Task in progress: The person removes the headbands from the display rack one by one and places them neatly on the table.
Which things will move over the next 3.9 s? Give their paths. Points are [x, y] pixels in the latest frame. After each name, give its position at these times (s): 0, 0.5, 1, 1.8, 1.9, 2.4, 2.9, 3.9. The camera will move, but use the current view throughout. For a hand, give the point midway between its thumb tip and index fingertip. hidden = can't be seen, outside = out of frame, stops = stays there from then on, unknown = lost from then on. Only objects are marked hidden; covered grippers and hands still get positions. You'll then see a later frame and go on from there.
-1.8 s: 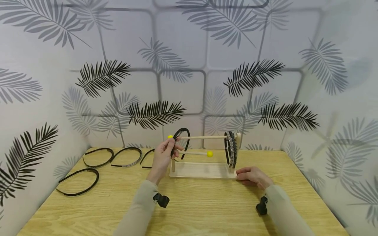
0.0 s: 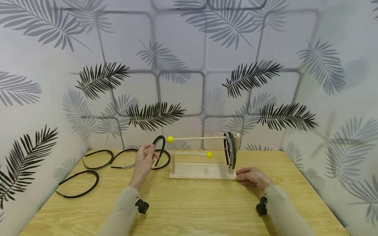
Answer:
plain black headband: [157, 150] [147, 161] [135, 172] [126, 177] [126, 176] [123, 179] stops
left hand: [158, 144] [151, 152] [142, 162] [138, 173] [138, 175] [139, 180] [139, 182] [145, 173]

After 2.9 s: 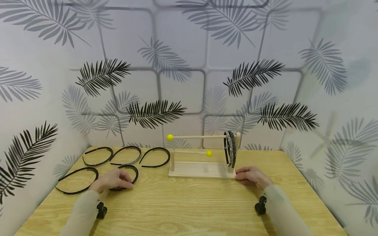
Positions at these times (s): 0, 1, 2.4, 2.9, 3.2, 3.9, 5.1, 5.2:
left hand: [138, 180] [145, 171] [176, 158] [188, 159] [194, 158] [203, 152] [225, 147] [227, 147]

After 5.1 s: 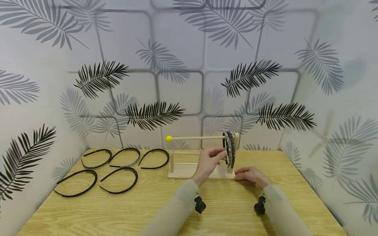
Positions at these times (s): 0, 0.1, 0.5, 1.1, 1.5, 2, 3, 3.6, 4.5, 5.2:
black headband with silver rhinestones: [227, 148] [227, 148] [227, 148] [227, 148] [222, 148] [211, 149] [195, 147] [187, 149] [175, 143] [167, 141]
left hand: [224, 148] [225, 148] [228, 144] [231, 144] [227, 145] [215, 144] [195, 142] [185, 143] [168, 137] [166, 138]

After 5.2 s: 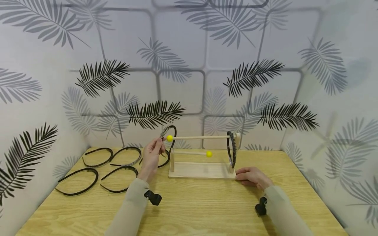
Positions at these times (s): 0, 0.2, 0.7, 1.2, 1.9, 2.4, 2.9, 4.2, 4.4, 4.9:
black headband with silver rhinestones: [168, 140] [164, 142] [159, 151] [155, 160] [154, 179] [154, 185] stops
left hand: [166, 137] [164, 139] [157, 147] [152, 154] [153, 176] [155, 189] [155, 192] [172, 166] [174, 164] [183, 161]

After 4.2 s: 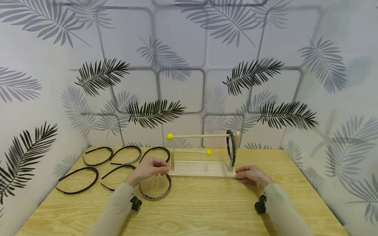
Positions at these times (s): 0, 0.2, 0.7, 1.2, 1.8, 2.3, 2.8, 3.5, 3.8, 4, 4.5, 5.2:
dark decorated toothed headband: [232, 147] [232, 147] [232, 147] [232, 147] [232, 147] [232, 147] [232, 147] [232, 148] [231, 148] [229, 146] [219, 143] [206, 143]
left hand: [172, 165] [174, 163] [183, 159] [196, 152] [209, 147] [218, 144] [226, 141] [233, 139] [232, 140] [229, 141] [219, 140] [204, 139]

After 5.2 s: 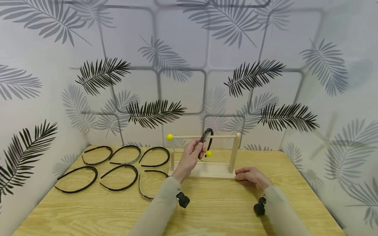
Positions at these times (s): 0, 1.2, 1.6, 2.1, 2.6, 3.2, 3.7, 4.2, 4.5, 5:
dark decorated toothed headband: [206, 144] [179, 141] [174, 140] [170, 140] [163, 137] [158, 148] [166, 159] [178, 170] [186, 178] [192, 188]
left hand: [204, 140] [175, 134] [169, 134] [165, 134] [163, 133] [165, 144] [180, 163] [191, 178] [198, 188] [200, 197]

